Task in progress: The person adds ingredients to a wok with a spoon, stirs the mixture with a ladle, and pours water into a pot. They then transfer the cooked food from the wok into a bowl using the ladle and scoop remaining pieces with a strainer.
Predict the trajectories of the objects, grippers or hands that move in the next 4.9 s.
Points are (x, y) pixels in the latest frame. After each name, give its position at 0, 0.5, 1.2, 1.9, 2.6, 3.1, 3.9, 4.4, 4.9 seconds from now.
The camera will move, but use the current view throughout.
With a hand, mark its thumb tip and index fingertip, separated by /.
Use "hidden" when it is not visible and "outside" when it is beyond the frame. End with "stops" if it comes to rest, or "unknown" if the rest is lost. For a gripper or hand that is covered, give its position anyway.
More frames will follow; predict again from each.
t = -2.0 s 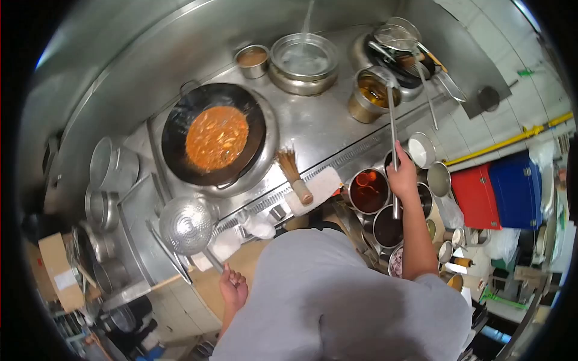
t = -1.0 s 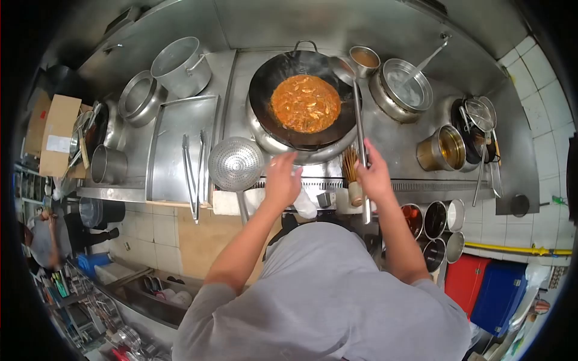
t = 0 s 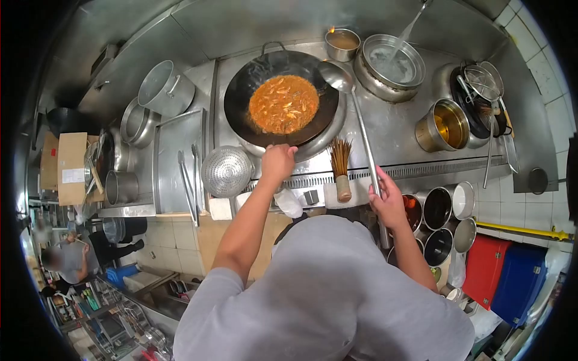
long steel ladle: (364, 137) (314, 109) (333, 131) (316, 131) (337, 152) (315, 148) (342, 134) (351, 126) (447, 158)
right hand: (371, 197)/(377, 168) (327, 144)/(329, 124) (358, 178)/(352, 150) (344, 159)/(331, 142) (368, 194)/(358, 166) (340, 187)/(333, 158) (363, 179)/(360, 153) (360, 174)/(365, 144) (434, 203)/(445, 179)

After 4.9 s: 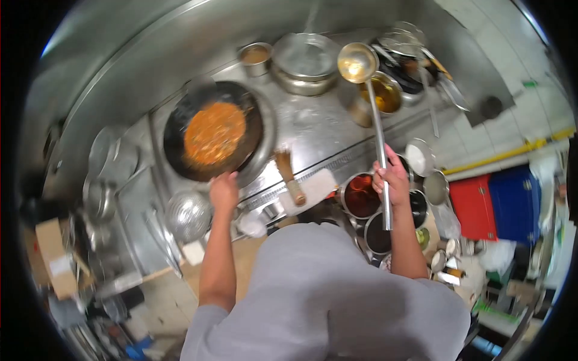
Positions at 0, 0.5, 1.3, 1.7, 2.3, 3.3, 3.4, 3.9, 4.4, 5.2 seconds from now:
black wok: (213, 131) (216, 131) (213, 132) (213, 133) (208, 135) (195, 144) (195, 143) (197, 141) (200, 137) (205, 126)
long steel ladle: (377, 125) (402, 140) (401, 135) (399, 136) (386, 136) (227, 125) (233, 139) (223, 157) (242, 148) (265, 71)
left hand: (234, 174)/(231, 180) (234, 174)/(231, 180) (235, 174)/(231, 180) (234, 174)/(230, 180) (234, 174)/(231, 180) (231, 175)/(230, 181) (232, 175)/(231, 180) (232, 174)/(230, 180) (232, 175)/(229, 182) (234, 190)/(223, 178)
right hand: (380, 172)/(384, 145) (394, 168)/(401, 151) (408, 166)/(408, 148) (401, 162)/(404, 145) (410, 180)/(408, 154) (249, 155)/(248, 121) (266, 167)/(262, 130) (271, 188)/(265, 149) (295, 180)/(284, 152) (271, 82)/(270, 73)

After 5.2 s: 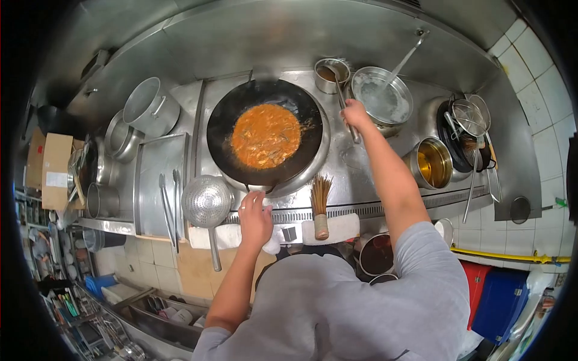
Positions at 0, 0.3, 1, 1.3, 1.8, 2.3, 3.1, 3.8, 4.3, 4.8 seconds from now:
black wok: (265, 133) (259, 140) (258, 157) (252, 163) (258, 144) (263, 138) (265, 133) stops
long steel ladle: (342, 99) (363, 109) (374, 165) (378, 166) (379, 185) (359, 200) (347, 204) stops
left hand: (268, 209)/(263, 193) (274, 196)/(268, 200) (274, 226)/(269, 227) (265, 221)/(258, 225) (269, 204)/(263, 208) (271, 196)/(264, 199) (270, 244)/(267, 229) (277, 282)/(284, 275) (310, 316)/(314, 312) outside
right hand: (343, 112)/(344, 101) (353, 136)/(362, 120) (357, 200)/(370, 180) (357, 213)/(372, 191) (353, 241)/(370, 218) (346, 244)/(359, 226) (327, 270)/(334, 258) (315, 313)/(325, 307) outside outside

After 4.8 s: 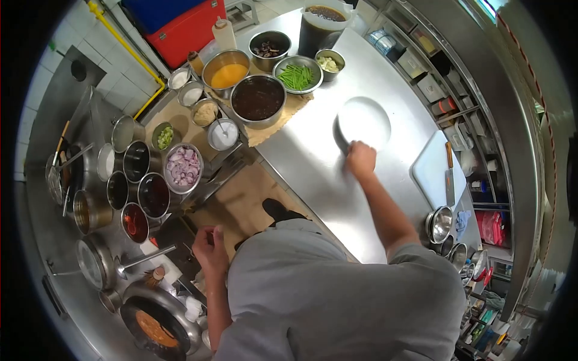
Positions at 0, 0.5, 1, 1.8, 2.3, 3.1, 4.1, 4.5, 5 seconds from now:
long steel ladle: (144, 260) (144, 260) (144, 260) (138, 260) (116, 280) (125, 294) (81, 220) stops
white serving bowl: (364, 125) (346, 150) hidden hidden hidden hidden hidden hidden hidden
left hand: (218, 227)/(217, 232) (201, 243)/(199, 243) (189, 314)/(190, 313) (184, 328)/(187, 329) (153, 333)/(154, 335) (187, 316)/(196, 334) (186, 311)/(194, 322) stops
right hand: (353, 150)/(352, 151) (346, 123)/(352, 108) (194, 263)/(181, 261) (173, 253)/(165, 239) (149, 265)/(147, 262) (125, 269)/(120, 273) (93, 230)/(82, 219) (92, 226)/(85, 212) (93, 221)/(81, 219)

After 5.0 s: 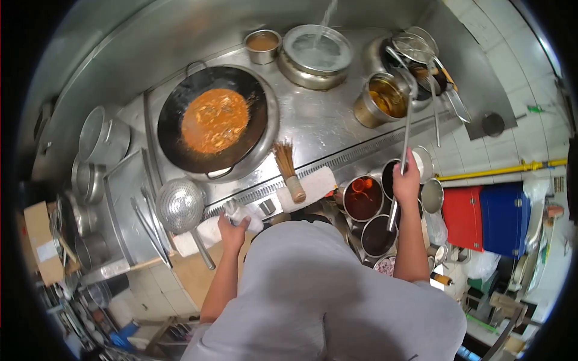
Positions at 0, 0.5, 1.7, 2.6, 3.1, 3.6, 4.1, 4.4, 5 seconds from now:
black wok: (213, 119) (213, 119) (211, 142) (215, 135) (212, 125) (211, 129) (212, 118) stops
long steel ladle: (406, 140) (272, 148) (312, 158) stops
crumpled white cloth: (244, 216) (244, 202) (236, 210) (234, 197) (231, 185) (229, 188) (227, 176) stops
left hand: (248, 219)/(222, 211) (247, 206)/(233, 197) (230, 198)/(233, 192) (226, 189)/(231, 186) (226, 181)/(229, 178) (222, 179)/(226, 177) (218, 168)/(221, 165) stops
right hand: (400, 164)/(412, 147) (298, 178)/(296, 150) (319, 198)/(322, 172) (315, 196)/(323, 169) (316, 195)/(323, 169) (314, 194)/(325, 168) (312, 188)/(321, 171) stops

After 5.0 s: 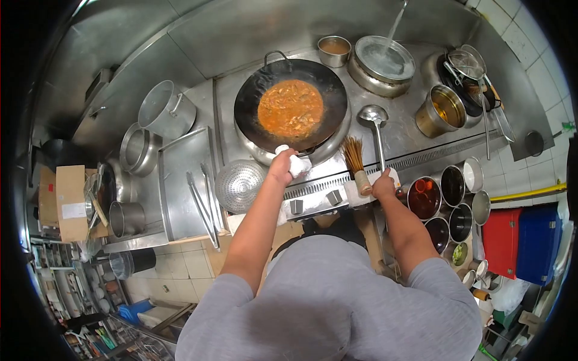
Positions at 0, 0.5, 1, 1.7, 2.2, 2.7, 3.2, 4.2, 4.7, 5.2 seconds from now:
long steel ladle: (380, 156) (380, 156) (380, 156) (381, 156) (381, 155) (381, 155) (381, 156) (381, 155) (380, 155) (406, 132)
crumpled white cloth: (296, 163) (296, 163) (296, 163) (297, 162) (297, 162) (297, 163) (297, 163) (297, 163) (298, 162) (291, 195)
left hand: (295, 150)/(296, 150) (294, 150)/(296, 150) (294, 150)/(296, 150) (293, 149)/(295, 149) (292, 149)/(295, 151) (292, 149)/(295, 150) (292, 149)/(295, 151) (295, 151)/(296, 150) (295, 151)/(297, 149) (281, 182)/(292, 181)
right hand: (375, 187)/(389, 169) (376, 187)/(389, 170) (374, 188)/(390, 169) (377, 187)/(391, 170) (375, 186)/(390, 169) (376, 186)/(391, 168) (377, 186)/(389, 170) (377, 186)/(389, 169) (378, 185)/(388, 170) (401, 155)/(412, 138)

